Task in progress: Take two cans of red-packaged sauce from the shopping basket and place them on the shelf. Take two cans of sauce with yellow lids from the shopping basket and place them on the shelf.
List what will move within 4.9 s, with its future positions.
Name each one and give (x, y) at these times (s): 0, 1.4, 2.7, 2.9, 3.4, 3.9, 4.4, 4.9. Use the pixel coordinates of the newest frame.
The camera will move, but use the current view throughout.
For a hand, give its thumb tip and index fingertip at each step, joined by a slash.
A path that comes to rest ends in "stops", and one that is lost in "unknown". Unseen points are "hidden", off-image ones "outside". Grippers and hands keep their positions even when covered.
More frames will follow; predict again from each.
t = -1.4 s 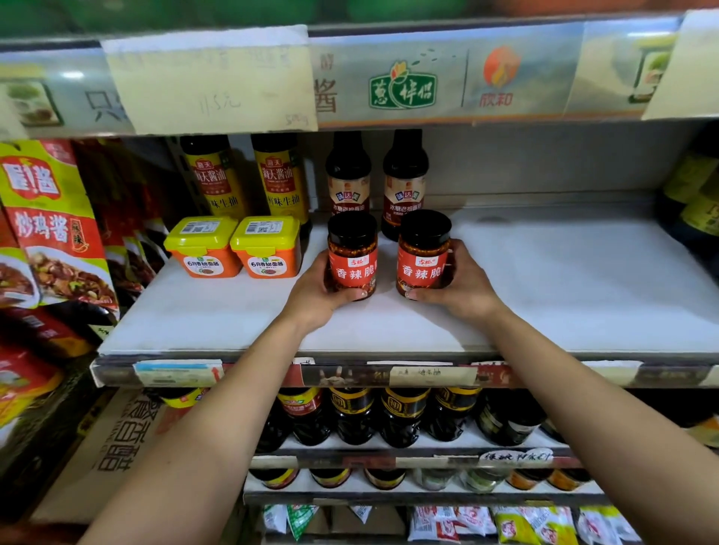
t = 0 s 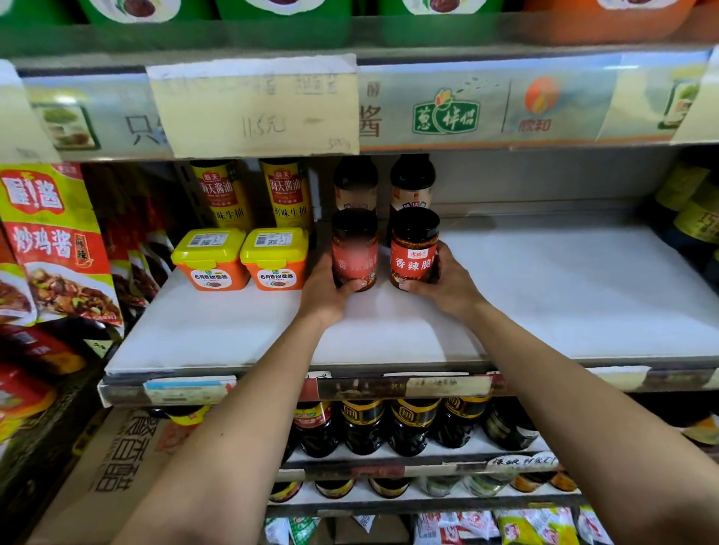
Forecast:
red-label sauce jar with black lid: (355, 249) (378, 294) hidden hidden hidden hidden hidden hidden
red-label sauce jar with black lid: (413, 248) (443, 293) hidden hidden hidden hidden hidden hidden
left hand: (363, 280)/(341, 250) outside outside outside outside outside outside outside
right hand: (397, 284)/(419, 241) (250, 479)/(252, 472) outside outside outside outside outside outside

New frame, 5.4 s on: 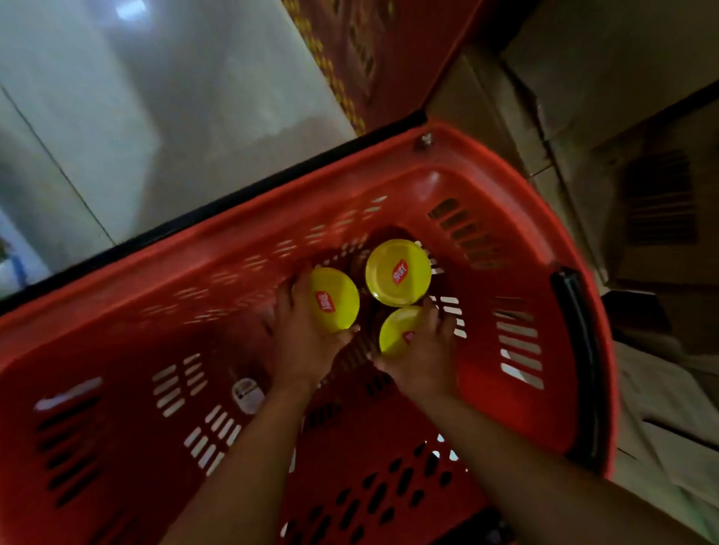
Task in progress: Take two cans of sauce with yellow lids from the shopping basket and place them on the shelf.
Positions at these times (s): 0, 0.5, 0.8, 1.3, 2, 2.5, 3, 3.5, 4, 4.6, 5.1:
soybean paste jar with yellow lid: (329, 301) (301, 342) (266, 385) hidden hidden hidden hidden hidden hidden hidden hidden
soybean paste jar with yellow lid: (402, 333) (411, 347) (412, 378) hidden hidden hidden hidden hidden hidden hidden hidden
left hand: (356, 333)/(307, 268) (321, 391)/(283, 302) (300, 435)/(233, 324) unknown
right hand: (369, 357)/(420, 296) (384, 375)/(432, 306) (386, 423)/(443, 326) unknown

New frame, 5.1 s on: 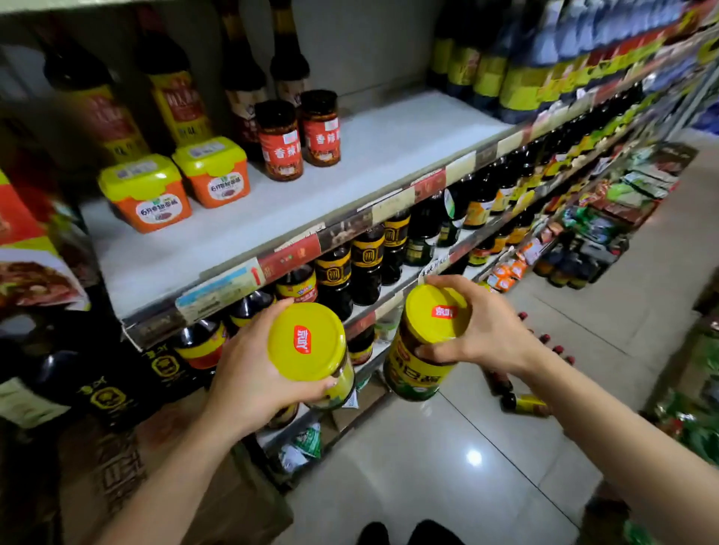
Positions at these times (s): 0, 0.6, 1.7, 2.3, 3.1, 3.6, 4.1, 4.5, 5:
soybean paste jar with yellow lid: (313, 354) (264, 180) (154, 171) (152, 171) (148, 192) (146, 191) (150, 193) stops
soybean paste jar with yellow lid: (427, 339) (396, 143) (250, 139) (249, 140) (242, 157) (238, 158) (249, 156) (255, 153) (255, 152)
left hand: (341, 395)/(298, 298) (266, 220)/(186, 147) (178, 142)/(77, 110) (178, 165)/(51, 117) (205, 247)/(136, 214) (202, 248)/(128, 211) (209, 255)/(128, 213) (209, 253)/(124, 212) (210, 248)/(134, 214)
right hand: (418, 352)/(420, 279) (406, 168)/(366, 100) (229, 138)/(202, 81) (251, 173)/(258, 87) (244, 222)/(253, 146) (252, 230)/(240, 158) (260, 224)/(255, 156) (266, 222)/(259, 156) (266, 222)/(258, 158)

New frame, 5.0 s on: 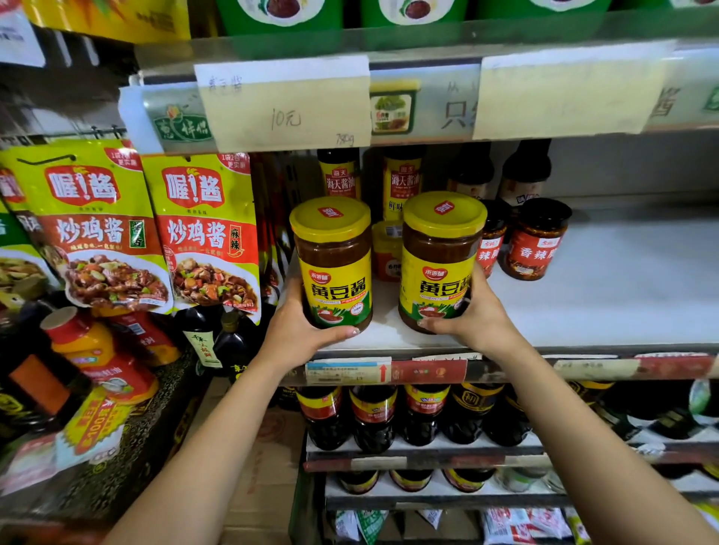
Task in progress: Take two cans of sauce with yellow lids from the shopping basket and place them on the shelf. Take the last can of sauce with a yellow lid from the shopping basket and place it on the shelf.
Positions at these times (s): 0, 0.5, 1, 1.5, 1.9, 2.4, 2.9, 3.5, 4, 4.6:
left hand: (357, 329)/(318, 271) (357, 328)/(319, 270) (351, 333)/(303, 291) (235, 466)/(203, 444) outside unknown
right hand: (421, 324)/(444, 258) (420, 323)/(450, 256) (443, 302)/(482, 249) (337, 421)/(346, 357) outside outside outside outside outside outside

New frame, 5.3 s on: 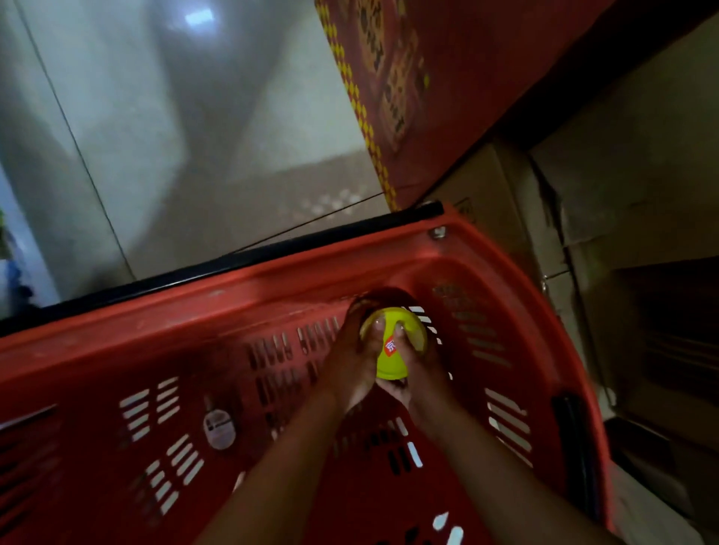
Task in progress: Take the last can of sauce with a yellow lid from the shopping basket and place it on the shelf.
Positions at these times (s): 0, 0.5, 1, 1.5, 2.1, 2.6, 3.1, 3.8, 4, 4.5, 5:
soybean paste jar with yellow lid: (391, 342) (385, 389) outside hidden hidden hidden hidden hidden hidden hidden hidden
left hand: (387, 314)/(391, 306) (372, 358)/(382, 348) (336, 499)/(358, 427) unknown
right hand: (392, 325)/(395, 322) (385, 366)/(396, 347) (402, 542)/(441, 470) unknown

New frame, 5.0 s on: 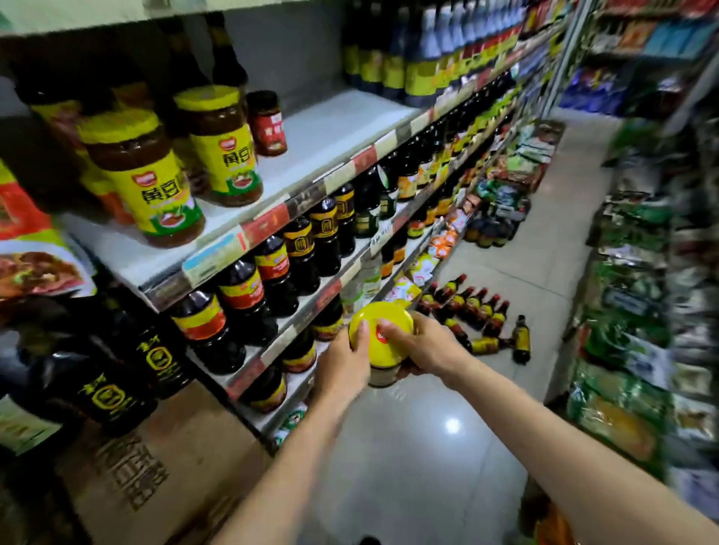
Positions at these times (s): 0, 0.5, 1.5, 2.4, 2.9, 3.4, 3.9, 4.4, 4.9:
soybean paste jar with yellow lid: (382, 340) (404, 267) (392, 124) (321, 96) (300, 115) (300, 113) (290, 124) (280, 129) (281, 126)
left hand: (363, 318)/(359, 327) (389, 246)/(382, 259) (386, 96)/(370, 132) (301, 60)/(298, 96) (270, 67)/(254, 100) (278, 76)/(257, 91) (308, 162)/(262, 129) (299, 164)/(253, 129) (300, 154)/(259, 129)
right hand: (374, 318)/(384, 325) (399, 245)/(405, 256) (387, 106)/(391, 129) (310, 62)/(317, 85) (283, 64)/(285, 89) (308, 67)/(296, 95) (314, 140)/(293, 119) (301, 150)/(282, 124) (304, 146)/(289, 124)

